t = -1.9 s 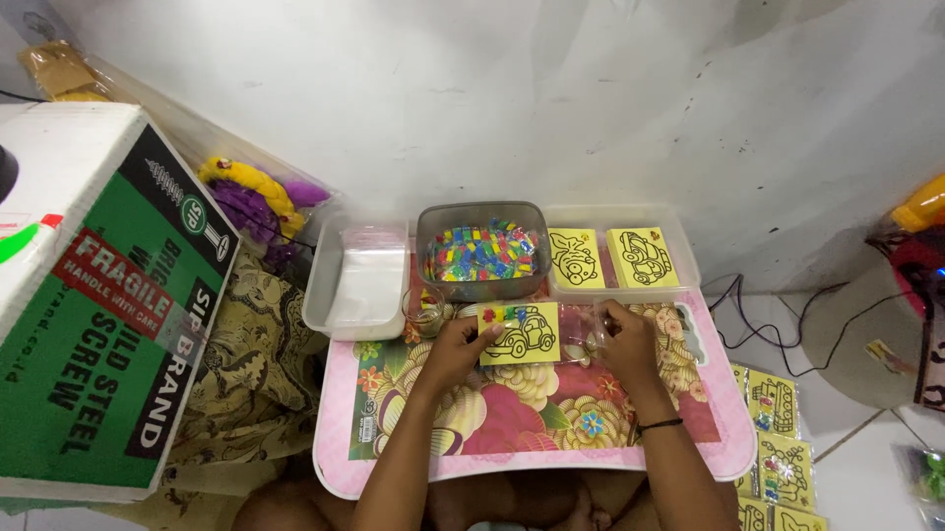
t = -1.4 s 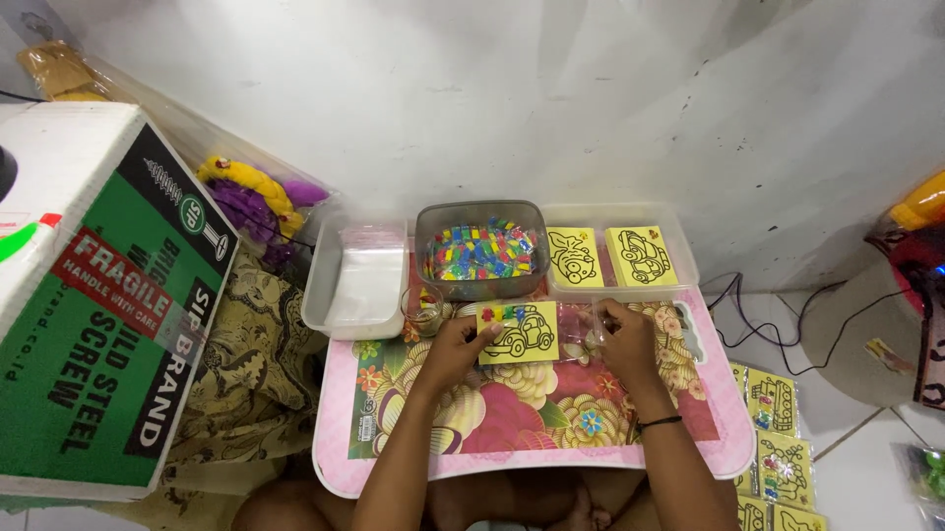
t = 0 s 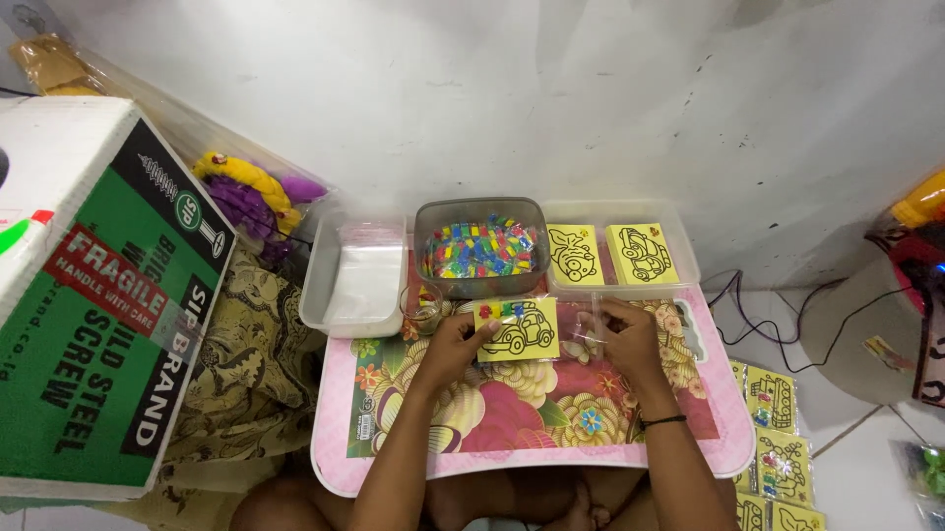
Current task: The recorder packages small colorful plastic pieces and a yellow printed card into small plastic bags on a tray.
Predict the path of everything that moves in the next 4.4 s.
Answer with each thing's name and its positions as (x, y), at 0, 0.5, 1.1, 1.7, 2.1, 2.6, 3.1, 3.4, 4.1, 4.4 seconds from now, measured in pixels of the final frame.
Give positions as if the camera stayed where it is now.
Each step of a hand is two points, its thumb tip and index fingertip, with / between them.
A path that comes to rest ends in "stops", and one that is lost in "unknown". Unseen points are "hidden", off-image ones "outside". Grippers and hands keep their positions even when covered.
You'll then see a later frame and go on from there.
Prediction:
right hand: (579, 319)/(579, 314) (585, 316)/(591, 315) (592, 311)/(594, 312) (599, 308)/(605, 298) (606, 310)/(610, 303) (609, 312)/(606, 306) (605, 314)/(605, 309) (600, 315)/(599, 309) (614, 310)/(613, 310) (630, 304)/(628, 305)

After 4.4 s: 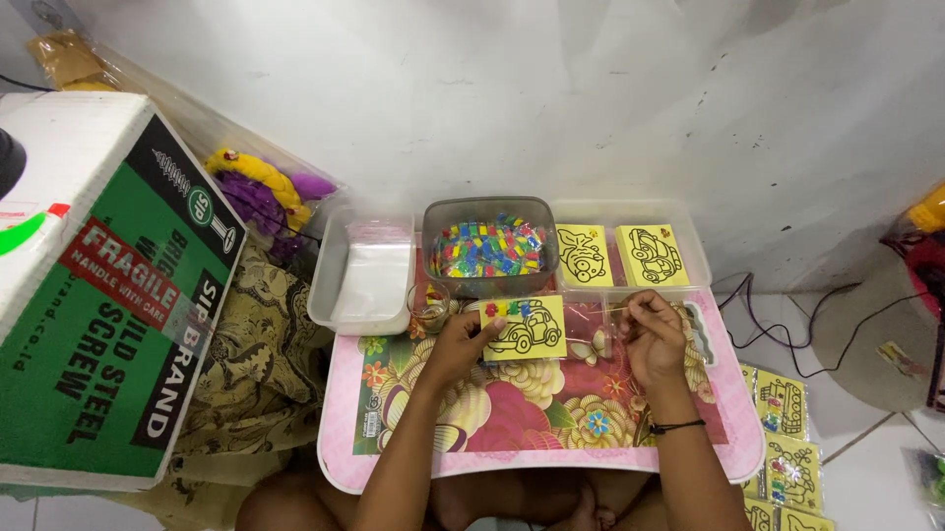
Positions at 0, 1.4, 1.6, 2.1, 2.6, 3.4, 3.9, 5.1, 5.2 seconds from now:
left hand: (502, 320)/(509, 328) (516, 337)/(513, 350) (517, 344)/(517, 350) (519, 344)/(509, 361) (514, 338)/(506, 353) (515, 338)/(503, 356) (515, 337)/(505, 356) (512, 335)/(496, 355) (512, 335)/(493, 356)
right hand: (638, 305)/(636, 305) (563, 344)/(565, 337) (567, 339)/(567, 336) (564, 344)/(563, 338) (573, 335)/(571, 328) (573, 344)/(569, 332) (565, 338)/(554, 325) stops

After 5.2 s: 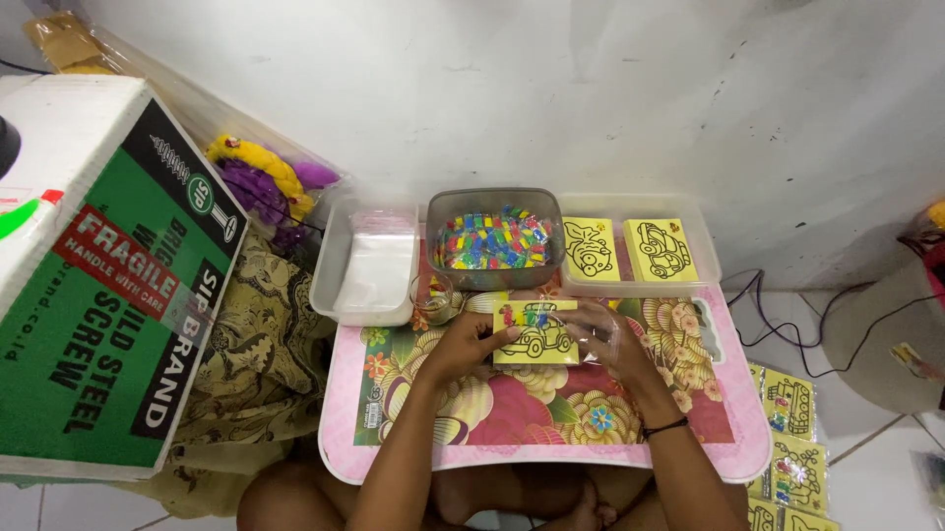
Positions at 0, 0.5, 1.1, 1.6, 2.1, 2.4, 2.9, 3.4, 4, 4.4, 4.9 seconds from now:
clear bag with yellow car card and colorful pieces: (537, 333) (538, 336) (539, 335) (538, 336) (530, 320) (528, 314) (532, 304) (556, 320) (556, 332) (549, 341) (548, 338)
left hand: (516, 333)/(496, 353) (518, 336)/(500, 354) (519, 336)/(512, 351) (519, 336)/(501, 354) (509, 323)/(513, 334) (507, 319)/(513, 328) (516, 319)/(525, 334) (550, 342)/(563, 355) (519, 317)/(516, 302) (524, 316)/(510, 302) (520, 315)/(508, 300)
right hand: (569, 330)/(557, 316) (557, 342)/(554, 323) (556, 341)/(552, 321) (558, 342)/(555, 322) (603, 307)/(587, 311) (626, 297)/(610, 312) (576, 325)/(597, 273) (572, 327)/(583, 282) (568, 332)/(577, 287) (558, 340)/(561, 296) (568, 332)/(571, 292)

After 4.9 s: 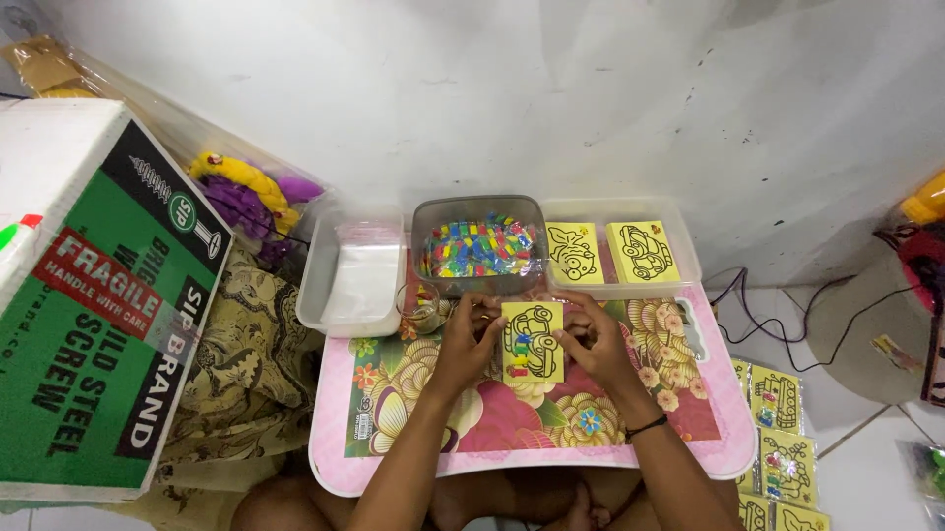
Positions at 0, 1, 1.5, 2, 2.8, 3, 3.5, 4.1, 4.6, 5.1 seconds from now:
clear bag with yellow car card and colorful pieces: (533, 342) (533, 347) (530, 355) (530, 354) (532, 342) (527, 343) (520, 340) stops
left hand: (505, 320)/(493, 306) (500, 316)/(499, 304) (499, 317)/(497, 315) (498, 316)/(500, 318) (522, 347)/(513, 291) (517, 352)/(521, 303) (517, 342)/(515, 300) (510, 343)/(508, 294) stops
right hand: (553, 335)/(554, 296) (554, 331)/(550, 302) (564, 318)/(557, 322) (563, 314)/(562, 327) (574, 307)/(565, 318) (567, 311)/(559, 316) (548, 331)/(549, 312) (528, 357)/(538, 289) (518, 368)/(531, 289) (522, 368)/(530, 294)

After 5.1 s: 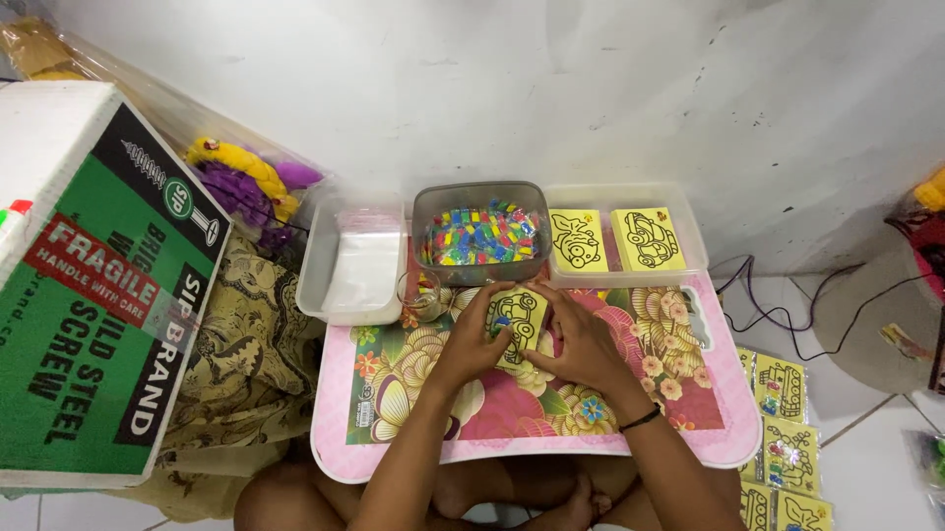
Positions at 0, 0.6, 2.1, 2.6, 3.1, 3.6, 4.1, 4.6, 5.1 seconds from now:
clear bag with yellow car card and colorful pieces: (517, 324) (516, 326) (526, 333) (531, 331) (528, 331) (530, 330) stops
left hand: (512, 331)/(510, 284) (523, 330)/(512, 286) (493, 299)/(491, 300) (500, 308)/(498, 305) (499, 304)/(496, 301) (499, 303)/(496, 302) (499, 311)/(499, 297) (499, 302)/(498, 304) (497, 299)/(501, 310)
right hand: (524, 358)/(533, 283) (522, 359)/(532, 285) (554, 314)/(554, 307) (559, 307)/(559, 309) (560, 307)/(558, 307) (557, 311)/(556, 310) (562, 305)/(559, 308) stops

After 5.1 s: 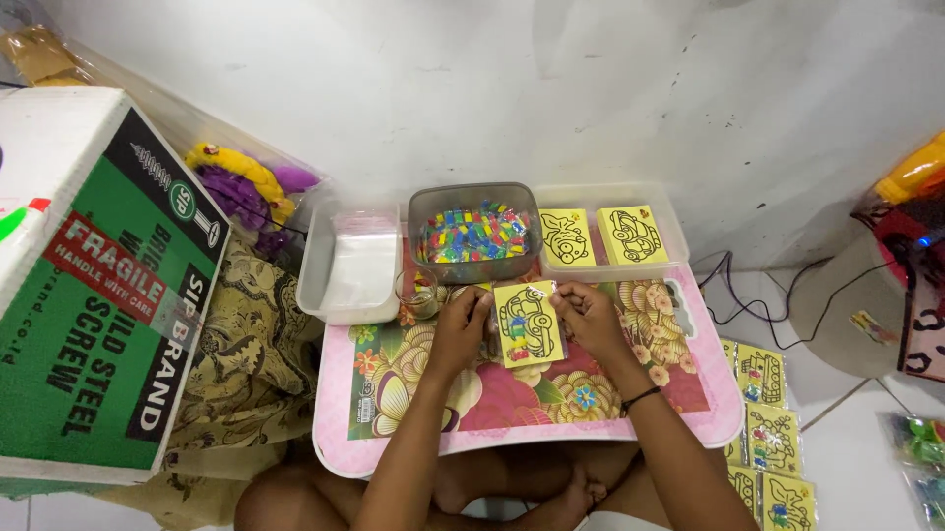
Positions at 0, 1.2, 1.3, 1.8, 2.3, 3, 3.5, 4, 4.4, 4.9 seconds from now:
clear bag with yellow car card and colorful pieces: (529, 323) (849, 397) (858, 402) (805, 395) (785, 389) (778, 380) (774, 378) (778, 375) (795, 390) (795, 390)
left hand: (490, 296)/(494, 307) (535, 292)/(530, 307) (534, 289)/(532, 303) (505, 299)/(502, 306) (475, 307)/(473, 313) (472, 309)/(470, 315) (467, 312)/(466, 318) (475, 310)/(472, 317) stops
right hand: (553, 299)/(552, 305) (909, 401)/(893, 398) (921, 407)/(900, 406) (844, 387)/(836, 391) (818, 380)/(819, 388) (771, 386)/(787, 362) (765, 385)/(779, 366) (776, 382)/(791, 365) (713, 378)/(731, 350) (715, 381)/(728, 354)

